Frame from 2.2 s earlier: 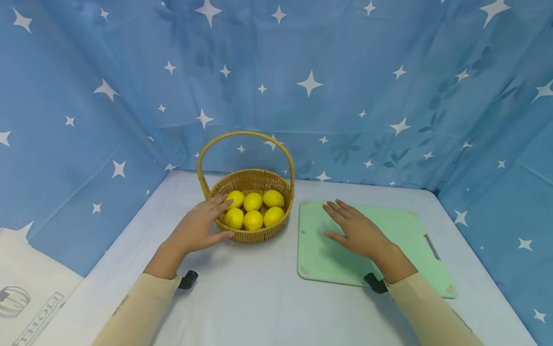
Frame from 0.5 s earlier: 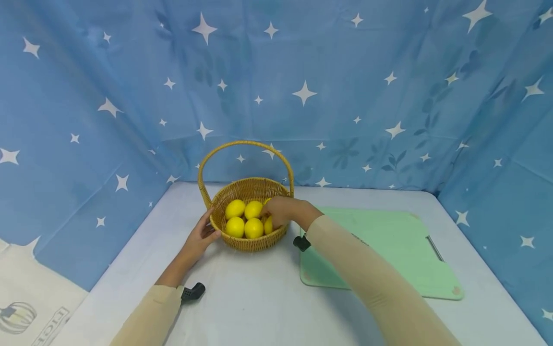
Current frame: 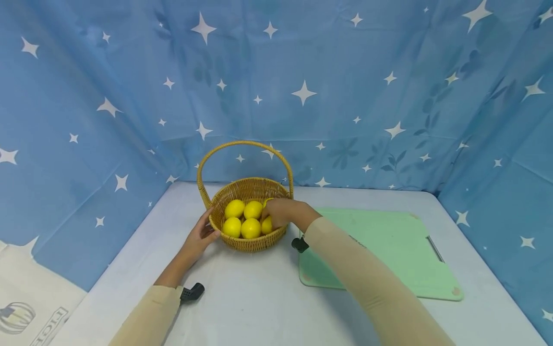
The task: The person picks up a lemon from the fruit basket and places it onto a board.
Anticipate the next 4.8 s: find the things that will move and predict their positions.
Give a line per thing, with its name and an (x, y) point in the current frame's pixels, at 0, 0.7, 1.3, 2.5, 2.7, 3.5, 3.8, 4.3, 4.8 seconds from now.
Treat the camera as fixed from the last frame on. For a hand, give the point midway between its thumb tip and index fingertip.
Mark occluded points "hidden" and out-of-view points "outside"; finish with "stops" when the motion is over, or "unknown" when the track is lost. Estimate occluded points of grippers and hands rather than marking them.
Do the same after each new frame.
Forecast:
yellow lemon: (270, 225) (271, 212) (292, 209) (316, 218) stops
right hand: (270, 224) (271, 213) (293, 212) (318, 219) (320, 218) (321, 216) (320, 218) (320, 216) (320, 212)

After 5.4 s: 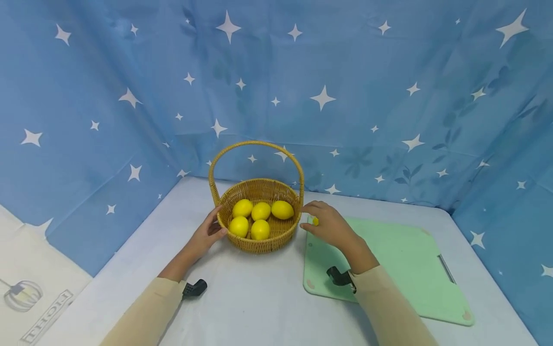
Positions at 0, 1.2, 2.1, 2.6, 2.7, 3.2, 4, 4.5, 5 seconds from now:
yellow lemon: (260, 230) hidden (263, 229) (266, 223) (268, 222) (292, 212) (337, 207) (365, 219) (370, 228)
right hand: (303, 220) (244, 234) (268, 225) (271, 221) (274, 220) (296, 214) (341, 209) (370, 221) (376, 229)

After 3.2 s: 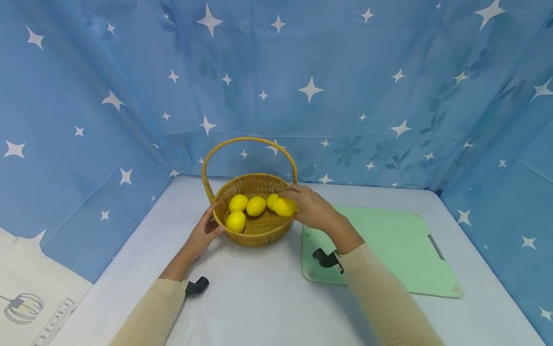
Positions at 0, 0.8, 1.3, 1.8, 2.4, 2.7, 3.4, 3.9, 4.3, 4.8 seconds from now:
yellow lemon: (286, 206) (330, 198) (357, 208) (362, 215) stops
right hand: (290, 207) (334, 199) (362, 209) (369, 216) (368, 215) (366, 213) (365, 215) (364, 214) (361, 216) (357, 212)

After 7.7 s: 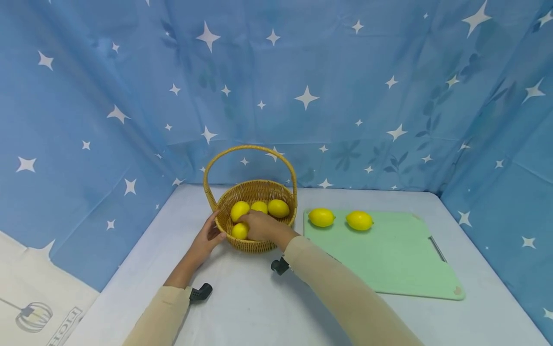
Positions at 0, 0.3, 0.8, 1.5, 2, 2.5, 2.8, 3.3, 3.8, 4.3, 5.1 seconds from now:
yellow lemon: (240, 231) (241, 230) (244, 229) (257, 223) (271, 217) (291, 211) (306, 210) (326, 215) (349, 216) (375, 218) (394, 223)
right hand: (242, 228) (244, 229) (249, 228) (260, 225) (275, 218) (295, 212) (309, 210) (329, 216) (355, 217) (380, 219) (398, 224)

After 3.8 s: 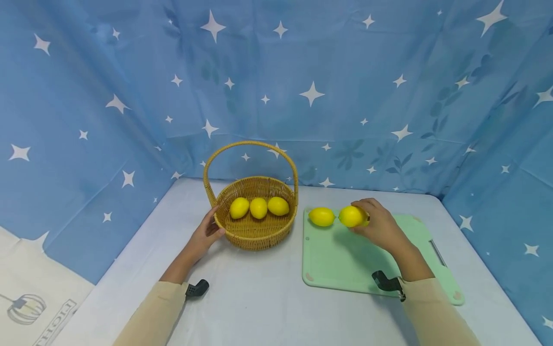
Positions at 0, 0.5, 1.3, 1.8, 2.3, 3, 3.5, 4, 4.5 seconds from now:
yellow lemon: (352, 216) (378, 220) (396, 226) (401, 227) stops
right hand: (357, 218) (383, 221) (401, 226) (406, 228) (408, 224) (408, 224) (408, 225) (408, 225) (393, 220)

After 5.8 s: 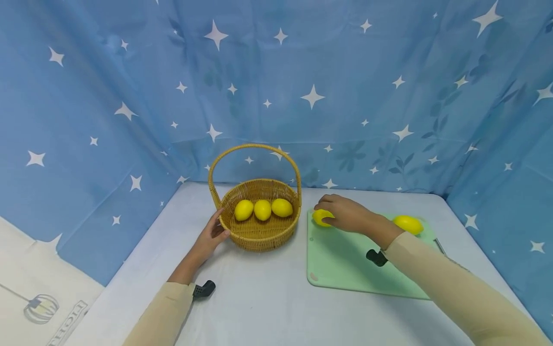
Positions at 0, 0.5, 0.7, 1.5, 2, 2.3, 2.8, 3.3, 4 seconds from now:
yellow lemon: (282, 208) (282, 208) (282, 208) (282, 208) (279, 210) (278, 211) (275, 214) (274, 216) (272, 218)
right hand: (323, 218) (301, 216) (296, 213) (278, 214) (273, 211) (272, 212) (273, 213) stops

